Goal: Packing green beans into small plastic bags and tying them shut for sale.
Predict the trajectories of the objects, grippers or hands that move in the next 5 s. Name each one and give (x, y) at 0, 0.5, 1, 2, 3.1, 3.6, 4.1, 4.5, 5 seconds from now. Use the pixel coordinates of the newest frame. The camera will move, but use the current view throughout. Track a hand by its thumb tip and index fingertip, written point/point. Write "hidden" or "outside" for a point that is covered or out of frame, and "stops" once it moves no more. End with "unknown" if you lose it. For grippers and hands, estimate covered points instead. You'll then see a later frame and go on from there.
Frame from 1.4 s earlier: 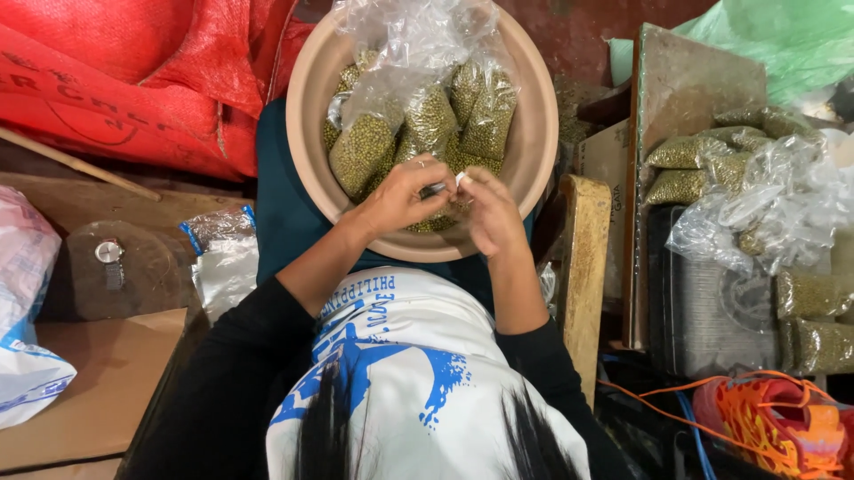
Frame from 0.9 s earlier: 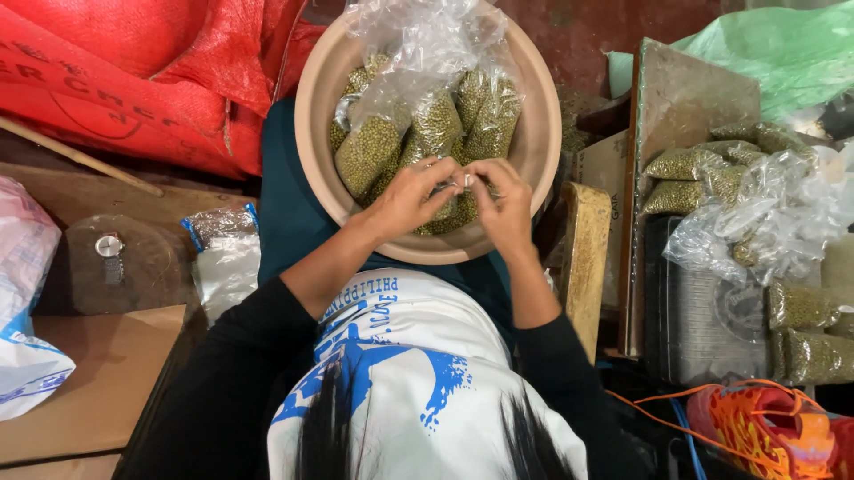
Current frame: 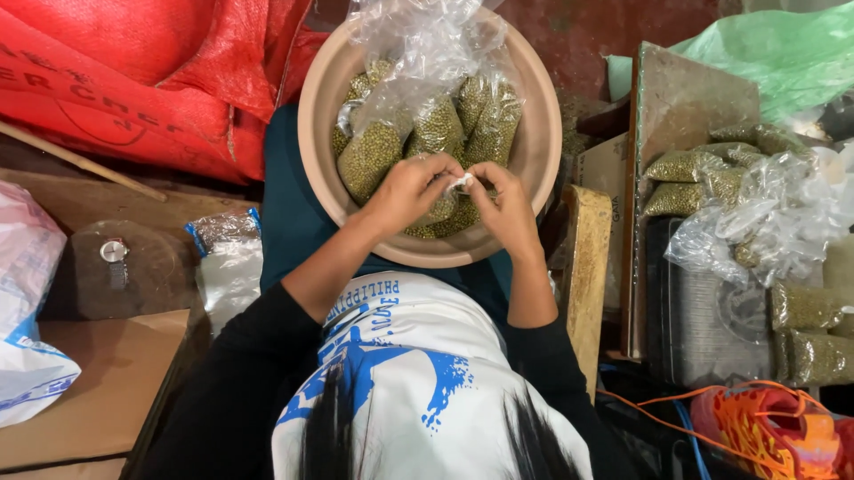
small knotted plastic bag of green beans: (442, 209) (449, 216) (446, 217) (423, 200) (436, 199) (455, 214) (435, 204) (427, 206) (426, 194)
left hand: (454, 182)/(457, 177) (457, 187)/(466, 180) (445, 192)/(468, 187) (436, 177)/(435, 157) (418, 203)/(440, 190) (450, 200)/(461, 201) (460, 223)/(432, 167) (445, 194)/(435, 170) (432, 174)/(429, 158)
right hand: (469, 175)/(461, 180) (470, 179)/(464, 186) (464, 180)/(462, 184) (415, 222)/(436, 178) (456, 186)/(449, 177) (434, 236)/(444, 177) (426, 223)/(446, 195) (409, 240)/(421, 194) (410, 224)/(430, 195)

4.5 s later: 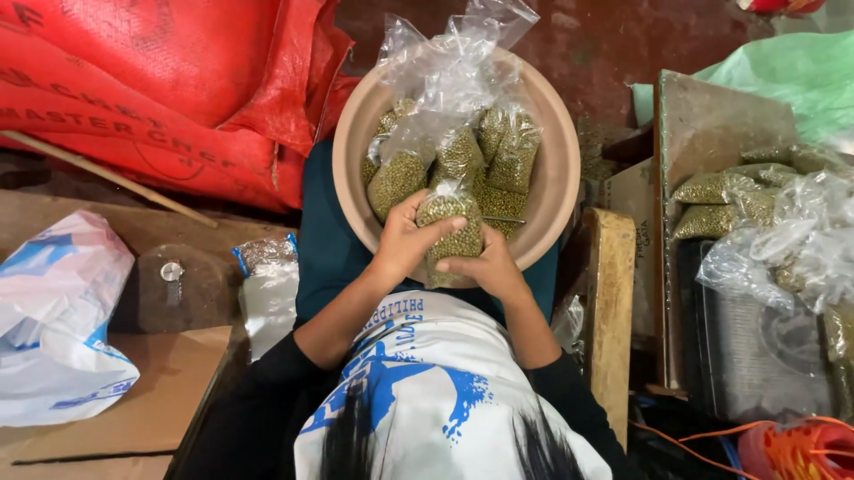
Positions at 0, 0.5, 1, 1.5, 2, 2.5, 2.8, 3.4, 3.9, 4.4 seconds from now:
small knotted plastic bag of green beans: (450, 232) (450, 221) (449, 234) (449, 234) (444, 238) (445, 238) (450, 226) (468, 219) (460, 213) (458, 225)
left hand: (466, 221)/(457, 199) (454, 202)/(452, 187) (447, 213)/(456, 191) (439, 208)/(448, 197) (448, 215)/(447, 208) (447, 220)/(447, 213) (457, 232)/(450, 197) (491, 226)/(481, 178) (476, 185)/(463, 177) (482, 217)/(482, 194)
right hand: (432, 263)/(444, 221) (435, 249)/(454, 222) (451, 220)/(457, 204) (455, 206)/(455, 201) (453, 213)/(448, 202) (461, 215)/(450, 206) (474, 208)/(485, 186) (449, 239)/(458, 227) (447, 242)/(455, 222) (490, 202)/(490, 180)

